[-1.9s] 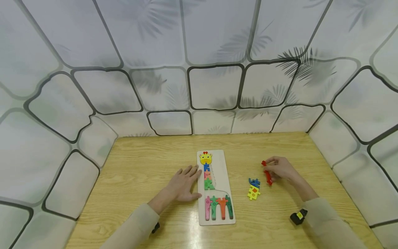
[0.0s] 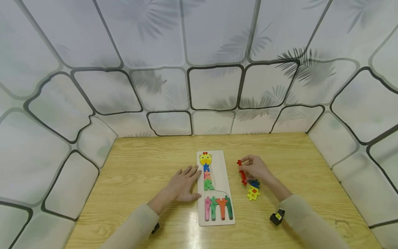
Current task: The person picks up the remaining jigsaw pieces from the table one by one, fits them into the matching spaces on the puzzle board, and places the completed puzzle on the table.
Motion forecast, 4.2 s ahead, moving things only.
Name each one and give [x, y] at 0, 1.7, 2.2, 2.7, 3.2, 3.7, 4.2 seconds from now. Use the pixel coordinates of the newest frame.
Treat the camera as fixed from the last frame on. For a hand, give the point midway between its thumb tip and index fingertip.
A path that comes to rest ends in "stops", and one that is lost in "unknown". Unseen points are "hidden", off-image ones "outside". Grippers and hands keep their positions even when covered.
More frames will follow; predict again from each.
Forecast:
long red jigsaw piece: [242, 173] [227, 177] [224, 177] [221, 177] [219, 177] [217, 176] [214, 176]
right hand: [239, 164] [224, 170] [220, 170] [218, 169] [215, 169] [213, 169] [211, 168]

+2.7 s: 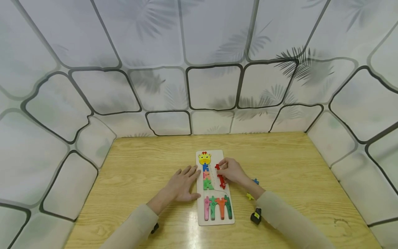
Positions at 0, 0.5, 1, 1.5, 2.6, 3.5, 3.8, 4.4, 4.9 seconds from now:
long red jigsaw piece: [221, 177] [218, 176] [216, 176] [214, 176] stops
right hand: [217, 169] [215, 169] [212, 168] stops

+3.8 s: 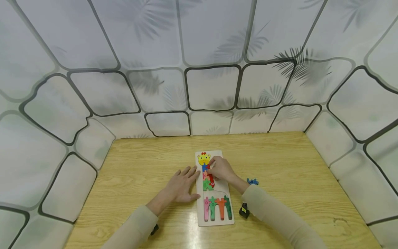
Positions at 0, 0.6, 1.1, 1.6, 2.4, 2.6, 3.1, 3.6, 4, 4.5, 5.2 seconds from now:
right hand: [208, 169] [208, 169] [210, 170] [215, 168] [224, 171] [228, 171] [232, 172] [236, 176] [238, 179] [241, 184] [246, 191]

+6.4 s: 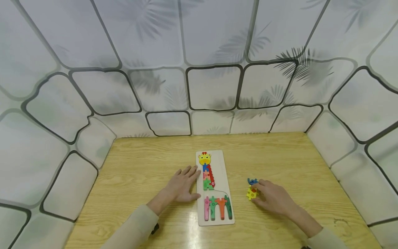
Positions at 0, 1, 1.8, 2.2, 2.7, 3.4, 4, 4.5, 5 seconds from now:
yellow jigsaw piece with red spots: [252, 193] [247, 195] [244, 195] [242, 194] [242, 193] [242, 194] stops

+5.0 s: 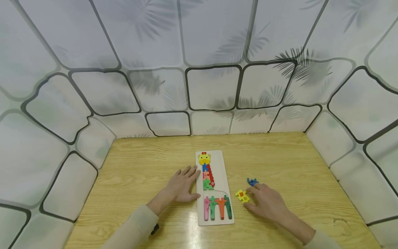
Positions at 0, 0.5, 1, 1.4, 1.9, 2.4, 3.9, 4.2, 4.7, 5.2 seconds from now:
yellow jigsaw piece with red spots: [243, 196] [243, 197] [243, 197] [242, 196] [242, 196] [240, 194] [224, 192] [220, 192] [215, 193] [212, 192]
right hand: [246, 198] [245, 199] [246, 200] [245, 200] [244, 198] [243, 196] [226, 194] [222, 194] [216, 194] [214, 193]

